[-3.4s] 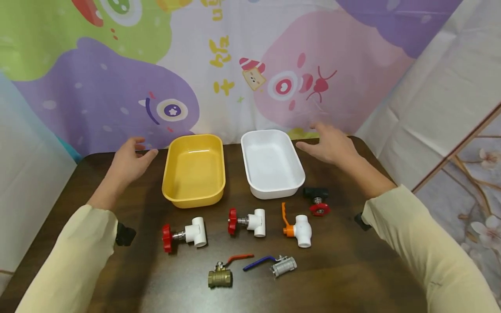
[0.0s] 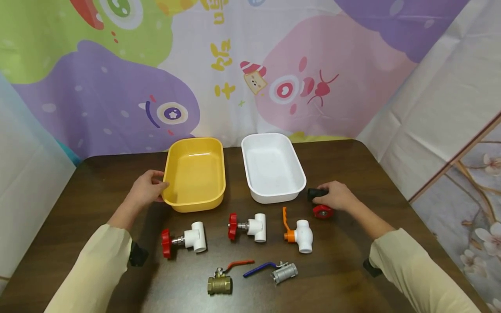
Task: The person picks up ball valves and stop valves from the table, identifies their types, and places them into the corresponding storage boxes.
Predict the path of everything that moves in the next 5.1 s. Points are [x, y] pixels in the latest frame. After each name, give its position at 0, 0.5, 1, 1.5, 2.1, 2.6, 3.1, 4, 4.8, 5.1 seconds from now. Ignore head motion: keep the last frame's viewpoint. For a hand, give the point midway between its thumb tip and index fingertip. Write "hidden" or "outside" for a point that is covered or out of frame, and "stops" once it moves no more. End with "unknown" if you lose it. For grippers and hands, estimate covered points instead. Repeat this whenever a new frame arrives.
black stop valve with red handwheel: [320, 201] [324, 188] [312, 177] [291, 172] [273, 170] [256, 169] [238, 168] [219, 172] [212, 175] [211, 176]
right hand: [311, 192] [313, 181] [300, 172] [280, 167] [264, 166] [249, 165] [232, 166] [215, 170] [211, 174] [209, 174]

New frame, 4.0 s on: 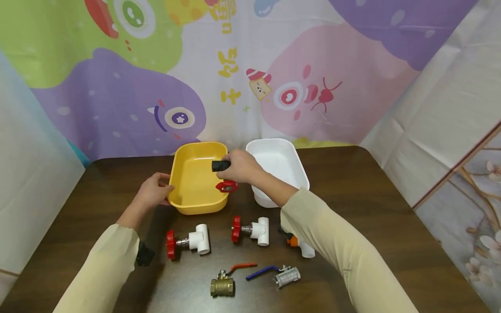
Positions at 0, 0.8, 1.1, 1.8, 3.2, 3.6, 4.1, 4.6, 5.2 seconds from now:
black stop valve with red handwheel: [224, 174] [218, 178] [216, 178] [211, 182] [204, 188] [203, 189] stops
right hand: [220, 172] [216, 177] [214, 177] [209, 180] [203, 186] [202, 188] [202, 189] stops

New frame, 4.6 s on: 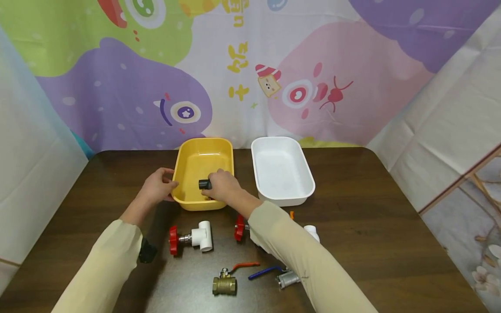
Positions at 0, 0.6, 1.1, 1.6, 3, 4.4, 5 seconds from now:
white stop valve with red handwheel: [245, 228] [245, 228] [245, 228] [245, 228] [245, 228] [245, 228] [268, 227]
right hand: [207, 188] [207, 190] [208, 185] [210, 173] [231, 185] [250, 218] [250, 225]

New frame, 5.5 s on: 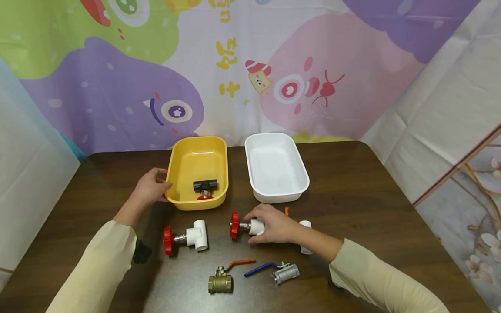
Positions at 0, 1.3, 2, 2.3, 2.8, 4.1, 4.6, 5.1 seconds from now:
white stop valve with red handwheel: [250, 227] [251, 228] [247, 228] [245, 223] [239, 207] [219, 181] [215, 175] [212, 172]
right hand: [245, 227] [246, 230] [243, 229] [240, 225] [235, 210] [218, 185] [215, 179] [212, 176]

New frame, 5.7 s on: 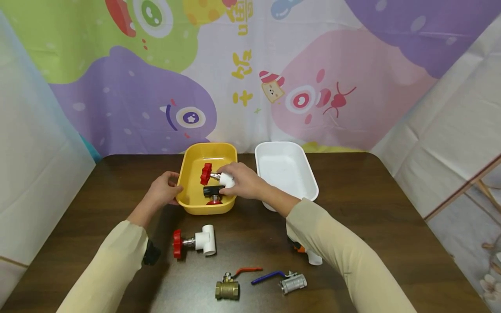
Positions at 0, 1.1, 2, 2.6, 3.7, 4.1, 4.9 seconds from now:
white stop valve with red handwheel: [219, 177] [217, 177] [213, 176] [211, 176] [210, 179] [210, 176] [210, 172]

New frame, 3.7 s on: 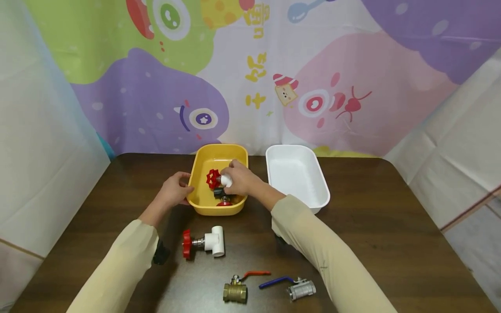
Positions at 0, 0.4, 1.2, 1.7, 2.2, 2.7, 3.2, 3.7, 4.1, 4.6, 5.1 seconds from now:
right hand: [222, 182] [222, 179] [222, 176] [223, 175] [224, 176] [224, 176] [224, 176] [224, 176] [223, 176] [225, 179] [230, 190]

